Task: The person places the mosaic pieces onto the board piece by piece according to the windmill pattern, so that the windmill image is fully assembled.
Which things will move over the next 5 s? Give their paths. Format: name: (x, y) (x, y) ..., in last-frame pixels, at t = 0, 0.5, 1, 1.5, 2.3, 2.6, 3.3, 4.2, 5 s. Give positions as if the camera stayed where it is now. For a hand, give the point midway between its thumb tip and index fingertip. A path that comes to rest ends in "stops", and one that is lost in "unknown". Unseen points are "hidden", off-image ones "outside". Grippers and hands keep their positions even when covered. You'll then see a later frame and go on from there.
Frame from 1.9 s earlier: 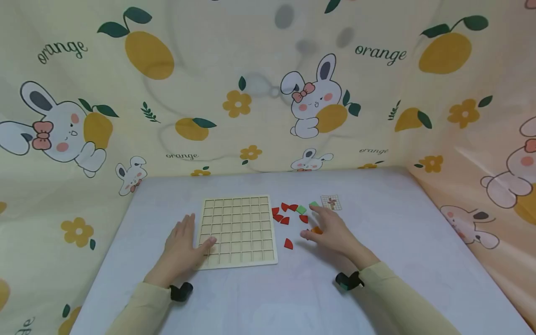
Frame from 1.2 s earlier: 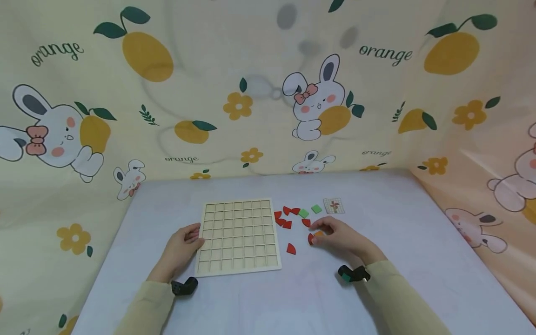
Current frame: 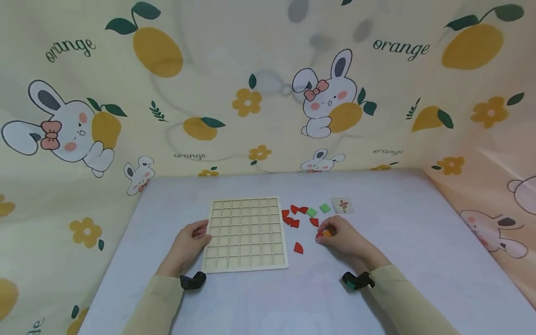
red quarter-circle mosaic piece: (319, 235) (319, 234) (293, 228) (253, 215) (244, 212) stops
right hand: (322, 235) (321, 235) (300, 226) (259, 211) (250, 208) (249, 210) (248, 212) (248, 212) (297, 218)

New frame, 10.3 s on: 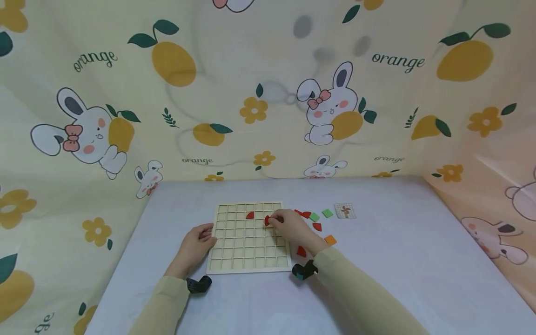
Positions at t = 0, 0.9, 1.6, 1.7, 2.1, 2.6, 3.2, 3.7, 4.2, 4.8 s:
red quarter-circle mosaic piece: (267, 221) (249, 222) stops
right hand: (273, 222) (254, 224) (255, 223) (255, 223) (253, 222) (257, 222) (294, 219) (324, 219) (324, 224) (322, 227)

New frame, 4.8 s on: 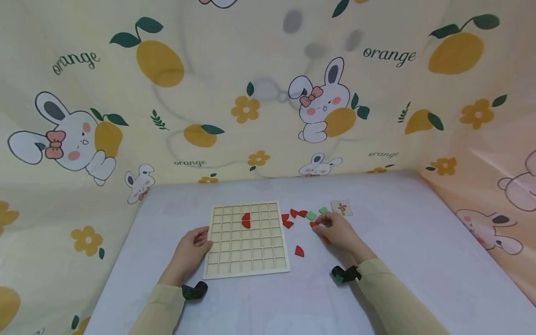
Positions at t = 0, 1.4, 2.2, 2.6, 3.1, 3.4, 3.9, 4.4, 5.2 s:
red quarter-circle mosaic piece: (314, 224) (290, 218) (254, 225) stops
right hand: (319, 225) (292, 216) (259, 220) (260, 223) (261, 226) (264, 220) (292, 219) (294, 225) (294, 227)

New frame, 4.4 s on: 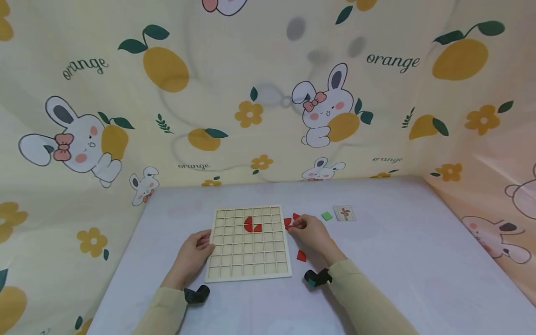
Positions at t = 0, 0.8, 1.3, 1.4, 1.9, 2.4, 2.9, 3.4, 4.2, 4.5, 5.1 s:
red quarter-circle mosaic piece: (290, 227) (291, 229) (293, 231) (295, 232) (295, 229) (273, 227) (266, 227) stops
right hand: (296, 229) (296, 232) (298, 235) (299, 236) (300, 233) (281, 224) (272, 224) (271, 228) (272, 230) (273, 229) (286, 223)

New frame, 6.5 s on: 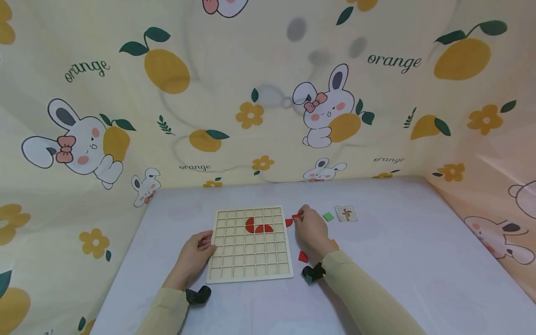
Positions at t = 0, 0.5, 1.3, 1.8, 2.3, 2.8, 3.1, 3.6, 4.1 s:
red quarter-circle mosaic piece: (296, 217) (296, 220) (259, 232) (239, 239) stops
right hand: (301, 218) (304, 222) (264, 233) (246, 238) (245, 238) (244, 238) (243, 240) (247, 234) (285, 218)

